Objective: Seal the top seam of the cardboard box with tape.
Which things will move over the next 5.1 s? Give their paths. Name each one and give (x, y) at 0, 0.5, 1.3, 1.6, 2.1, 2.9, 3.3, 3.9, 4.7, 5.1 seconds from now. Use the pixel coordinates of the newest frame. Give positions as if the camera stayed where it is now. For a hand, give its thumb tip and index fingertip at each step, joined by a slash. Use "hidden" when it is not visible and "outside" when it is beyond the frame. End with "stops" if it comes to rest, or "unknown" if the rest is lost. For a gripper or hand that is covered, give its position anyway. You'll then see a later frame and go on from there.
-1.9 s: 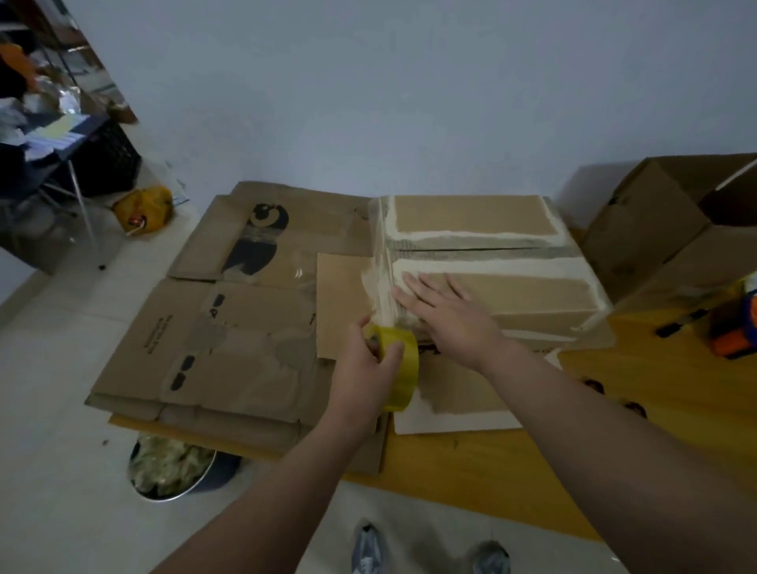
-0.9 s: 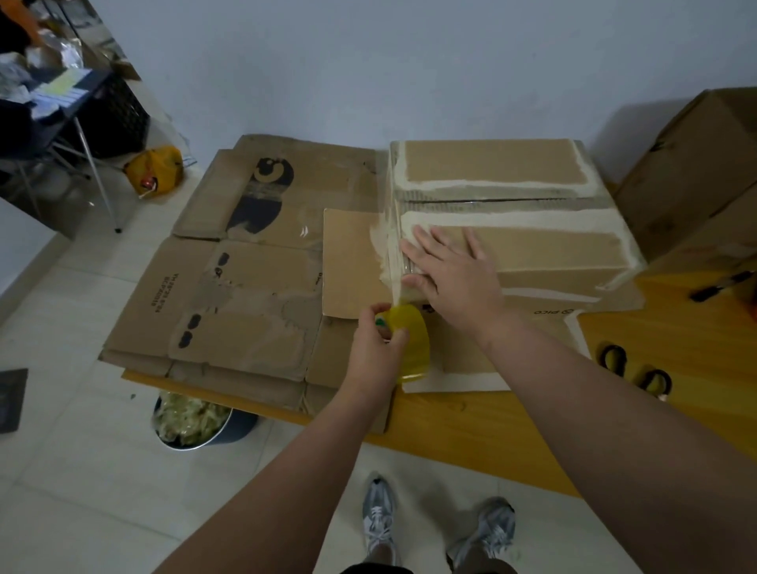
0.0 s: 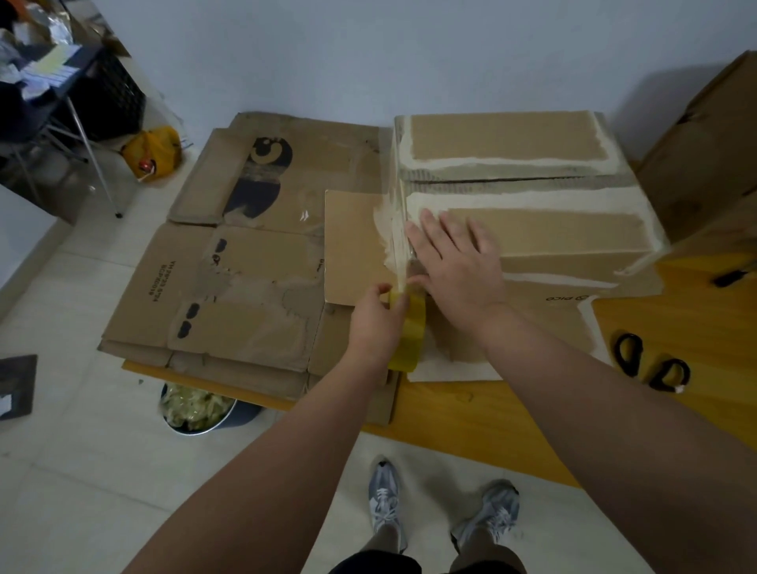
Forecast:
roll of yellowish clear tape: (408, 330) (423, 340) (440, 339) (440, 339) (420, 338) (419, 340) (414, 356) (408, 357) (398, 358) (414, 377)
black-handled scissors: (647, 369) (661, 381) (676, 394) (701, 375) (593, 335) (495, 309) (505, 310) (483, 322) (463, 317) (494, 357)
left hand: (405, 287)/(387, 278) (425, 301)/(415, 271) (584, 355)/(575, 347) (586, 351)/(578, 341) (411, 307)/(381, 292) (404, 296)/(401, 295) (406, 303)/(398, 309) (403, 309)/(400, 314) (400, 305)/(394, 308) (416, 324)/(413, 324)
right hand: (419, 286)/(424, 232) (447, 244)/(429, 220) (674, 377)/(647, 356) (668, 387)/(669, 360) (541, 354)/(532, 324) (482, 338)/(480, 312) (486, 337)/(484, 301) (463, 339)/(456, 315) (452, 339)/(446, 313) (466, 375)/(467, 351)

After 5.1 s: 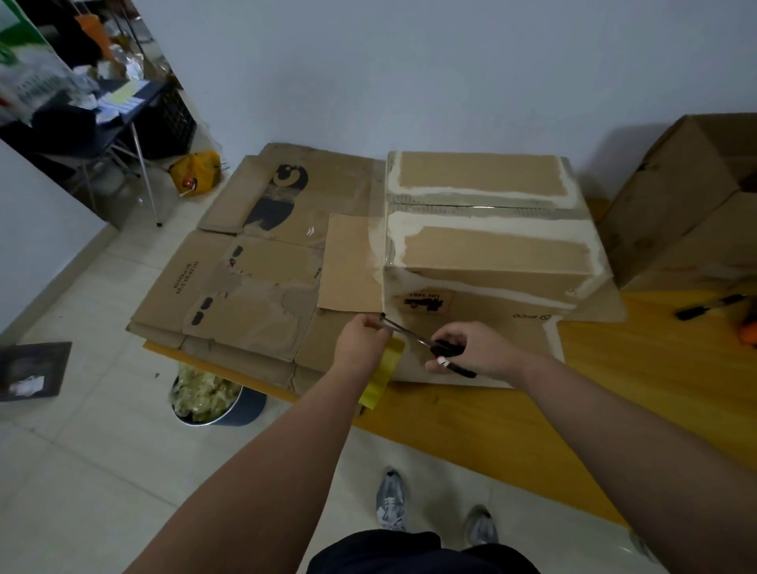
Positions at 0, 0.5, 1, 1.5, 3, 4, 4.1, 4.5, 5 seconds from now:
cardboard box with white torn patches: (485, 251) (485, 251) (485, 251) (485, 251) (485, 251) (485, 251) (485, 251) (472, 249) (426, 231)
roll of yellowish clear tape: (382, 372) (532, 409) (588, 409) (603, 390) (643, 390) (635, 399) stops
black-handled scissors: (431, 346) (650, 399) (677, 417) (693, 439) stops
left hand: (387, 325)/(386, 325) (551, 367)/(543, 370) (603, 367)/(593, 371) (617, 377)/(604, 339) (642, 401)/(661, 385) (350, 284)/(393, 255) (341, 277)/(391, 246) (369, 253)/(383, 251) (393, 260)/(404, 265)
right hand: (420, 368)/(426, 350) (641, 416)/(657, 408) (690, 414)/(682, 404) (631, 358)/(629, 367) (737, 413)/(706, 381) (453, 262)/(464, 281) (443, 252)/(457, 277) (444, 253)/(457, 268) (478, 249)/(473, 240)

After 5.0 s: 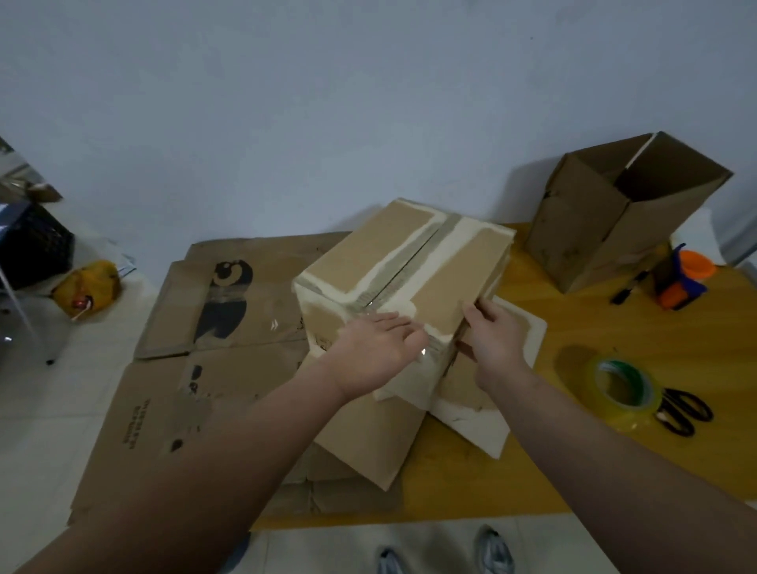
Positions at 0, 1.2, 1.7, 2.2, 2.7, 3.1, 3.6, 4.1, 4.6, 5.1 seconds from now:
cardboard box with white torn patches: (408, 296) (443, 307) (435, 306) (437, 305) (457, 310) (461, 308) (461, 305) (455, 305) (455, 306) (447, 304)
left hand: (400, 336)/(409, 337) (485, 389)/(516, 351) (477, 391)/(488, 359) (465, 374)/(490, 335) (427, 402)/(429, 350) (430, 353)/(425, 321) (415, 385)/(415, 320) (495, 358)/(488, 309) (495, 370)/(483, 312) (528, 358)/(504, 317)
right hand: (468, 301)/(460, 294) (533, 380)/(525, 352) (504, 386)/(501, 344) (516, 361)/(501, 343) (541, 363)/(530, 332) (431, 341)/(423, 308) (433, 373)/(431, 316) (510, 345)/(493, 314) (532, 359)/(524, 318) (536, 308)/(523, 306)

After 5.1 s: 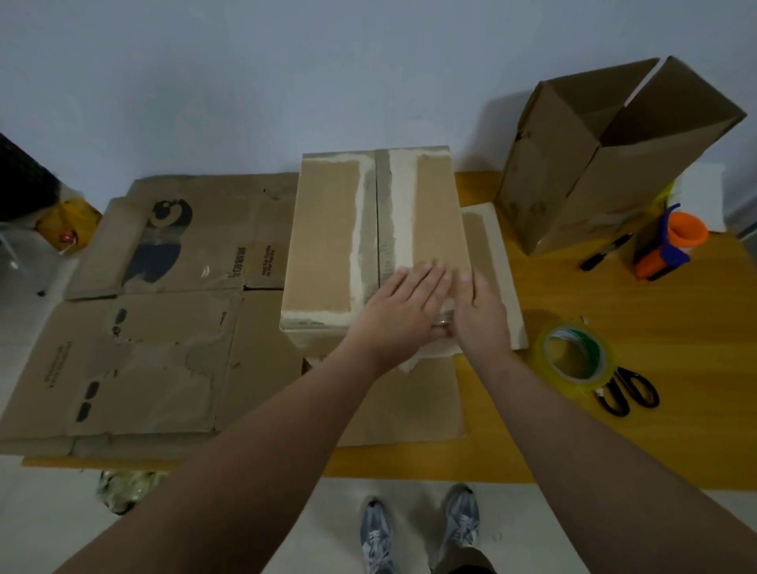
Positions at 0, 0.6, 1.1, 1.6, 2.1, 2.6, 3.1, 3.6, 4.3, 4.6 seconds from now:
cardboard box with white torn patches: (378, 260) (398, 254) (394, 298) (383, 322) (405, 244) (393, 176) (390, 280) (466, 214) (705, 319) (637, 308)
left hand: (445, 326)/(433, 278) (344, 310)/(340, 266) (351, 209)/(342, 182) (330, 133)/(278, 147) (193, 87)/(215, 124) (181, 299)/(130, 238) (204, 366)/(222, 341) (337, 464)/(308, 481) outside outside
right hand: (464, 270)/(458, 267) (438, 277)/(468, 247) (415, 204)/(445, 174) (422, 114)/(459, 146) (449, 36)/(453, 68) (439, 262)/(484, 214) (410, 382)/(440, 322) outside outside outside

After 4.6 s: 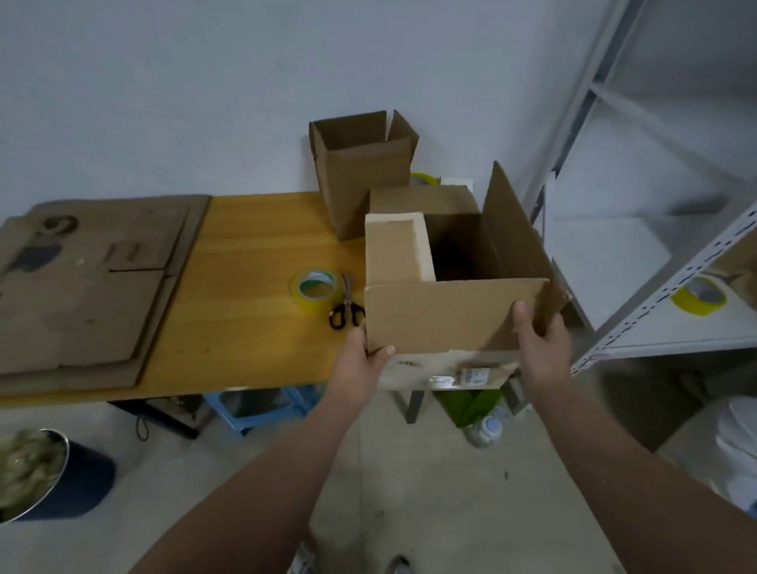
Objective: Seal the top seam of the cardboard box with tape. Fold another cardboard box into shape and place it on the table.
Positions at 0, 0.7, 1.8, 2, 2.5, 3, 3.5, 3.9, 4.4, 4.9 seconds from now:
cardboard box with white torn patches: (455, 290) (467, 280) stops
brown cardboard box with panda print: (71, 282) (71, 282) (71, 295) (74, 297) (147, 268) (172, 276) (174, 267) (163, 256) (150, 252) (119, 120)
left hand: (390, 343)/(382, 336) (326, 341)/(310, 326) (69, 359)/(77, 323) (64, 366)/(77, 321) (65, 341)/(77, 318) (38, 339)/(14, 327) (10, 285)/(21, 291) (11, 247)/(32, 258) (29, 257)/(35, 251) outside
right hand: (518, 302)/(530, 296) (350, 379)/(385, 377) (101, 311)/(147, 306) (109, 310)/(155, 310) (175, 271)/(201, 260) (90, 309)/(110, 289) (63, 287)/(97, 274) outside/(47, 258) (65, 231)/(51, 236) outside

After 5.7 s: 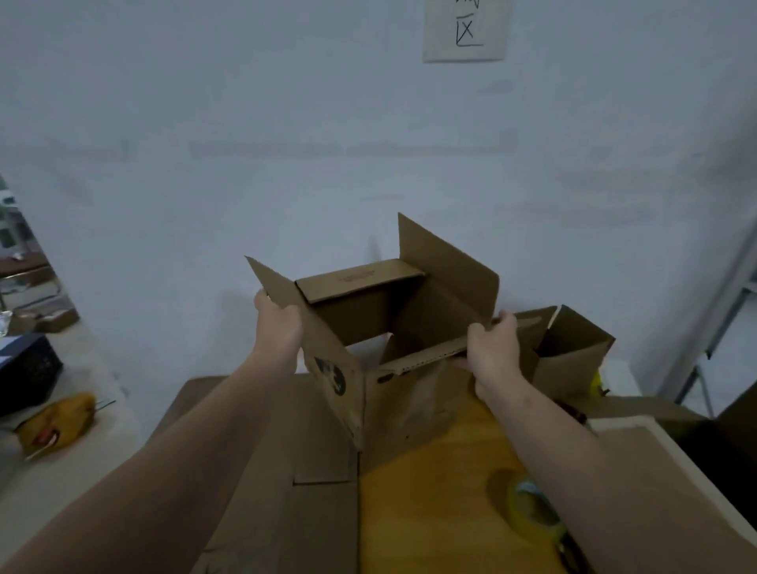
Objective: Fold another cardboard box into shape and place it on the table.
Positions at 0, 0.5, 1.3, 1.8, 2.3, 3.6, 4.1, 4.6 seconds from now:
brown cardboard box with panda print: (384, 349) (383, 357) (419, 409) (434, 402) (418, 404) (392, 401) (399, 397) (402, 405)
left hand: (290, 309)/(269, 284) (337, 326)/(326, 312) (353, 377)/(334, 354) (423, 398)/(414, 341) (372, 372)/(346, 365) (368, 365)/(360, 337) (392, 386)/(391, 363) (371, 377)/(346, 369)
right hand: (475, 329)/(503, 305) (438, 328)/(484, 291) (443, 375)/(442, 357) (450, 363)/(443, 351) (424, 357)/(422, 353) (401, 357)/(400, 326) (422, 357)/(420, 312) (434, 391)/(476, 391)

